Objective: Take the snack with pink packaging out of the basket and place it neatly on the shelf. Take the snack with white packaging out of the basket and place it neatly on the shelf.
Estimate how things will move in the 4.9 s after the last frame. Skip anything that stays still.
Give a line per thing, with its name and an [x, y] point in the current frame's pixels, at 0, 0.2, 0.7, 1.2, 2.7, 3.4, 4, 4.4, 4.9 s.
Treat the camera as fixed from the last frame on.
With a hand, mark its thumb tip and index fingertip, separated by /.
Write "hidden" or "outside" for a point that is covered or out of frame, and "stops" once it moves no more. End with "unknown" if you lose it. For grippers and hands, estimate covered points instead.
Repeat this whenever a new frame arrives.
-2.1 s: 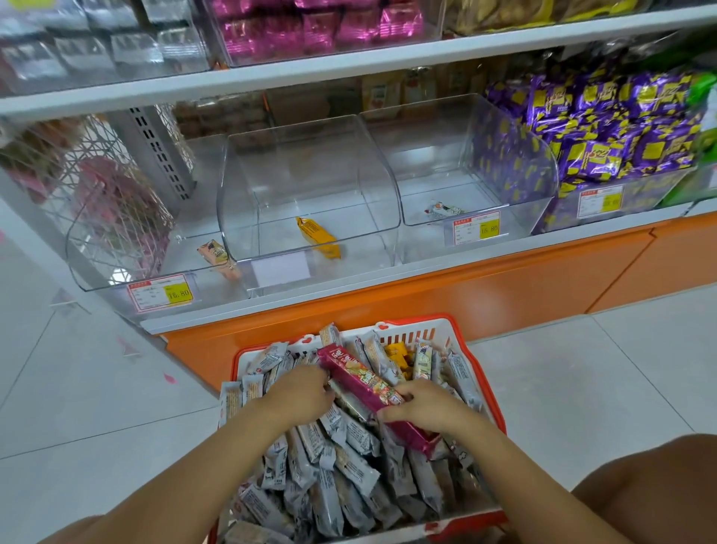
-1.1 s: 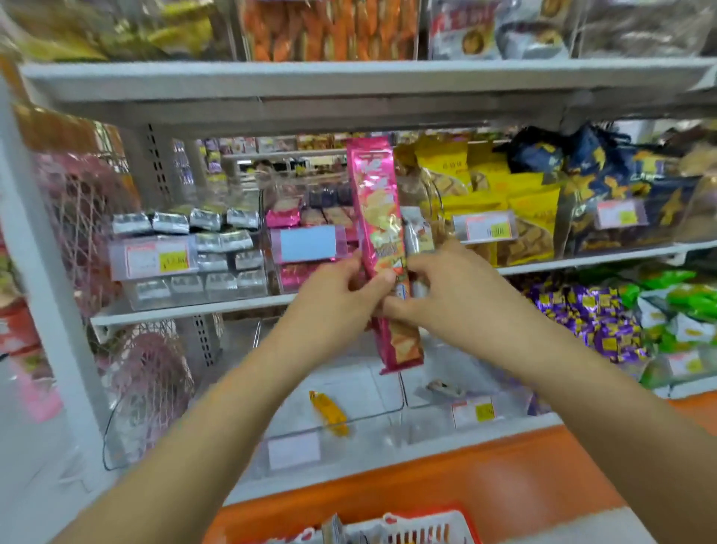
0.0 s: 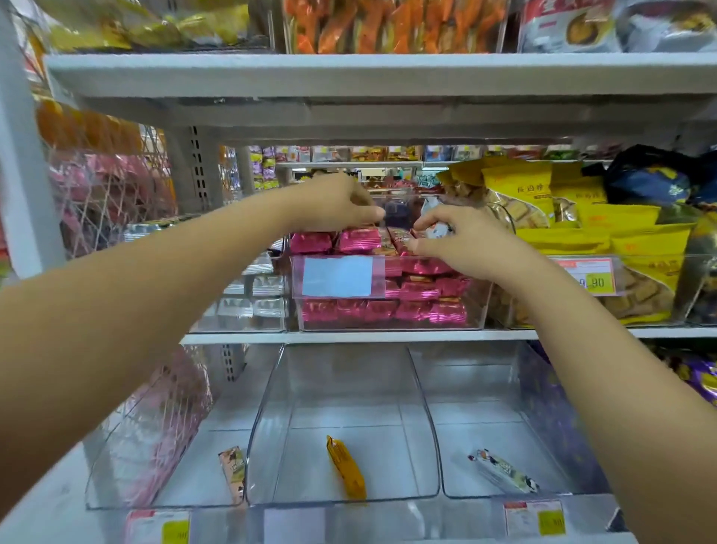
pink snack pack: [363, 239] [362, 239] [347, 236] stops
white snack bar: [432, 220] [436, 215] [454, 249] [464, 356] [437, 415] hidden hidden hidden hidden
white snack bar: [504, 471] [504, 471] [504, 471] [504, 471] [504, 471] [442, 418] [437, 413] [440, 424] [440, 424]
left hand: [382, 215]/[371, 216] [374, 240]/[381, 220] [343, 247]/[354, 218] [391, 315]/[371, 327] [426, 395]/[414, 381] [423, 398]/[419, 397] [430, 398]/[417, 394] [405, 481]/[402, 516] outside
right hand: [406, 237]/[409, 222] [424, 236]/[413, 202] [440, 288]/[478, 205] [482, 390]/[477, 351] [465, 442]/[493, 433] [439, 445]/[434, 413] [428, 435]/[430, 402] [465, 455]/[488, 483] outside

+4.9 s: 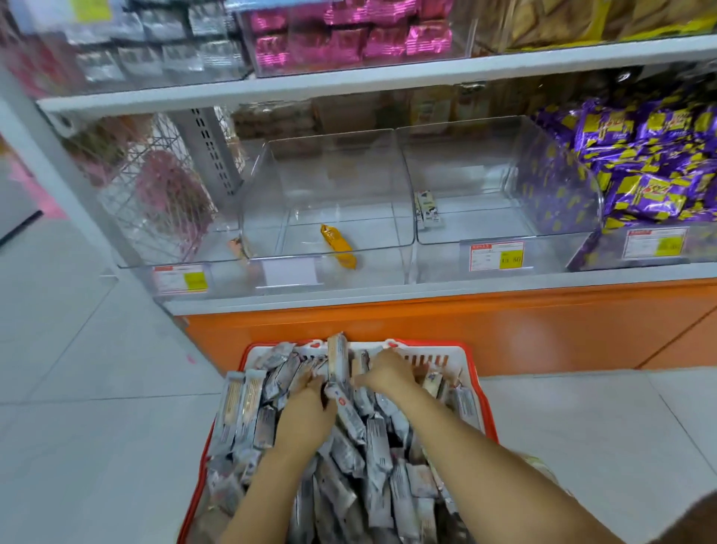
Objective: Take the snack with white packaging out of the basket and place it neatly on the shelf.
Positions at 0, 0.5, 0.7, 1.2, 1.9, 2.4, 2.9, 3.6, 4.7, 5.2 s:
pair of white snack bars: hidden hidden hidden [384, 355] [378, 273] [370, 272] [379, 305] [470, 196] [451, 206] [451, 206]
left hand: [332, 395]/[321, 373] [333, 405]/[321, 382] [327, 393]/[324, 378] [365, 336]/[387, 334] [385, 290]/[394, 273] [362, 256]/[383, 254] [378, 262]/[397, 290] [344, 256]/[355, 240] [358, 314]/[356, 323] [317, 428]/[314, 427]
right hand: [347, 380]/[372, 381] [349, 375]/[377, 357] [354, 376]/[373, 361] [390, 373]/[361, 342] [363, 322]/[392, 286] [384, 272]/[382, 258] [399, 309]/[348, 257] [453, 200]/[480, 196] [432, 235]/[455, 263] [429, 446]/[458, 402]

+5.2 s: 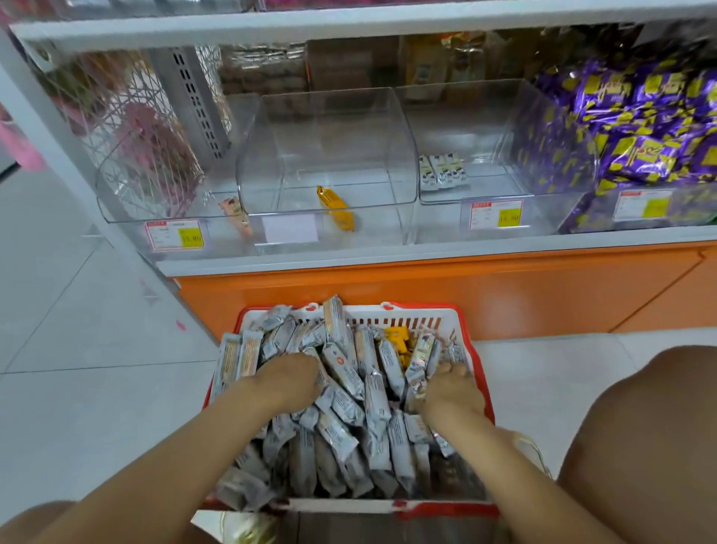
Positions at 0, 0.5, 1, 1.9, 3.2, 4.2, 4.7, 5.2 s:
pair of white snack bars: hidden hidden [416, 353] [388, 312] [487, 137] [471, 155] [475, 159] [475, 159]
left hand: [317, 382]/[313, 383] [319, 379]/[311, 385] [350, 371]/[330, 369] [384, 325]/[402, 298] [359, 221]/[357, 190] [355, 230]/[366, 199] [333, 354]/[322, 358] [330, 376]/[324, 377]
right hand: [423, 398]/[450, 359] [415, 399]/[445, 370] [399, 370]/[421, 339] [415, 314]/[407, 302] [485, 153]/[507, 156] [478, 135]/[480, 154] [390, 367]/[414, 368] [400, 450]/[401, 385]

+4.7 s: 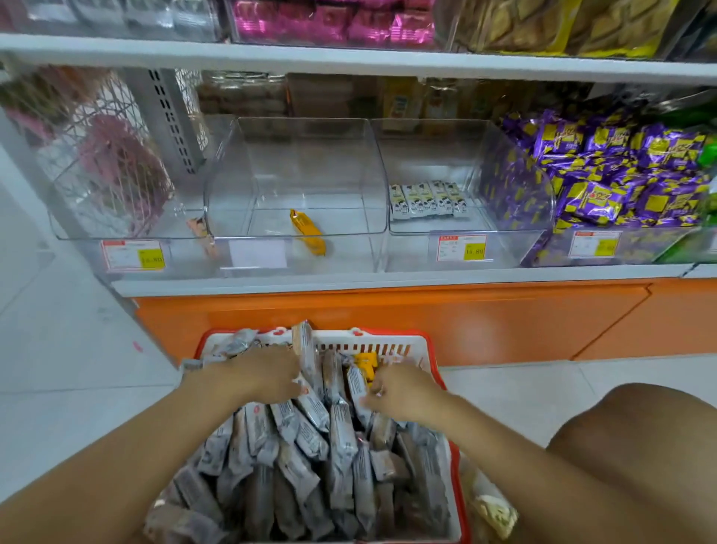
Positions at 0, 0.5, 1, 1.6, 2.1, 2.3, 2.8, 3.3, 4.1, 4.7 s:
white snack bar: hidden hidden [415, 405] [453, 323] [445, 326] [421, 340] [418, 314] [396, 325] [452, 156] [460, 182]
white snack bar: hidden hidden hidden [373, 364] [372, 329] [380, 330] [366, 357] [388, 355] [435, 165] [453, 193]
left hand: [298, 383]/[286, 387] [294, 407]/[287, 408] [329, 420]/[364, 409] [390, 375]/[381, 363] [371, 314]/[382, 315] [376, 312]/[380, 313] [383, 336]/[379, 334] [386, 351]/[392, 337] [326, 228]/[322, 211] [326, 250]/[330, 227]
right hand: [356, 398]/[381, 398] [364, 486]/[368, 415] [421, 413]/[415, 389] [462, 323]/[461, 323] [447, 315]/[446, 316] [423, 308]/[416, 303] [404, 287]/[404, 273] [370, 316]/[371, 308] [440, 184]/[459, 146] [453, 178]/[479, 172]

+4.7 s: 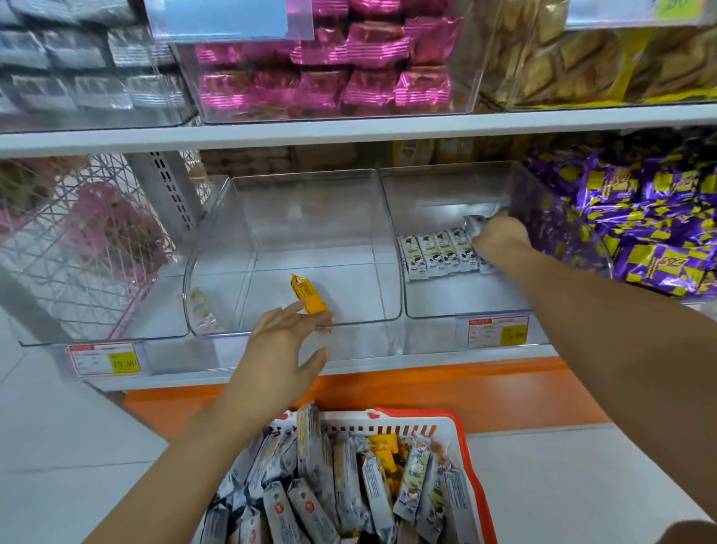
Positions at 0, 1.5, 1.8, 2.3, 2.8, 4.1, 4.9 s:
white snack bar: [484, 230] [497, 252] stops
pair of white snack bars: hidden hidden hidden hidden [293, 531] [358, 438] [358, 432]
left hand: [328, 347]/[333, 310] [302, 401]/[297, 359] [263, 497]/[229, 527] outside outside [335, 445]/[354, 417] [353, 467]/[361, 437]
right hand: [476, 228]/[507, 219] [424, 277]/[429, 290] [379, 383]/[403, 410] outside/[317, 467] outside/[324, 517] [388, 437]/[367, 416] [376, 431]/[380, 371]

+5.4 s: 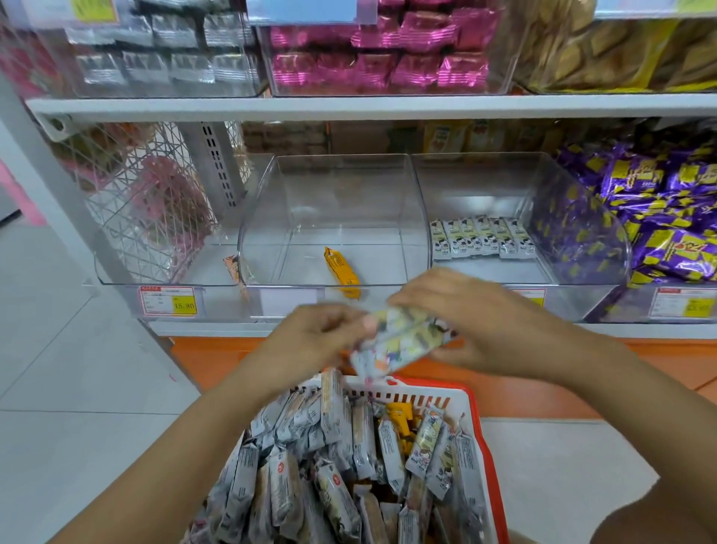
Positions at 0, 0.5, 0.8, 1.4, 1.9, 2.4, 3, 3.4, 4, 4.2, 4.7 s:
pair of white snack bars: [401, 339] [475, 264] [457, 271] [457, 281] stops
white snack bar: hidden hidden hidden hidden hidden hidden [308, 434] [320, 354] [339, 353] [349, 356] [352, 343]
white snack bar: hidden hidden hidden [330, 406] [330, 406] [327, 399] [341, 384] [353, 364] [374, 372] [396, 348] [383, 344]
left hand: [378, 326]/[380, 331] [331, 298]/[339, 275] [327, 296]/[337, 275] [326, 320]/[335, 291] [282, 473]/[262, 483] [267, 487]/[267, 489] [345, 398]/[335, 417] [329, 364]/[347, 343] [354, 336]/[371, 334] [353, 337]/[375, 333] [363, 333]/[385, 316]
right hand: [418, 351]/[386, 303] [476, 279]/[497, 260] [455, 286]/[476, 278] [479, 229]/[491, 249] [340, 436]/[355, 442] [306, 415]/[334, 410] [340, 420]/[366, 406] [358, 369]/[363, 349] [366, 367]/[383, 347] [386, 338]/[406, 325] [389, 343]/[390, 322]

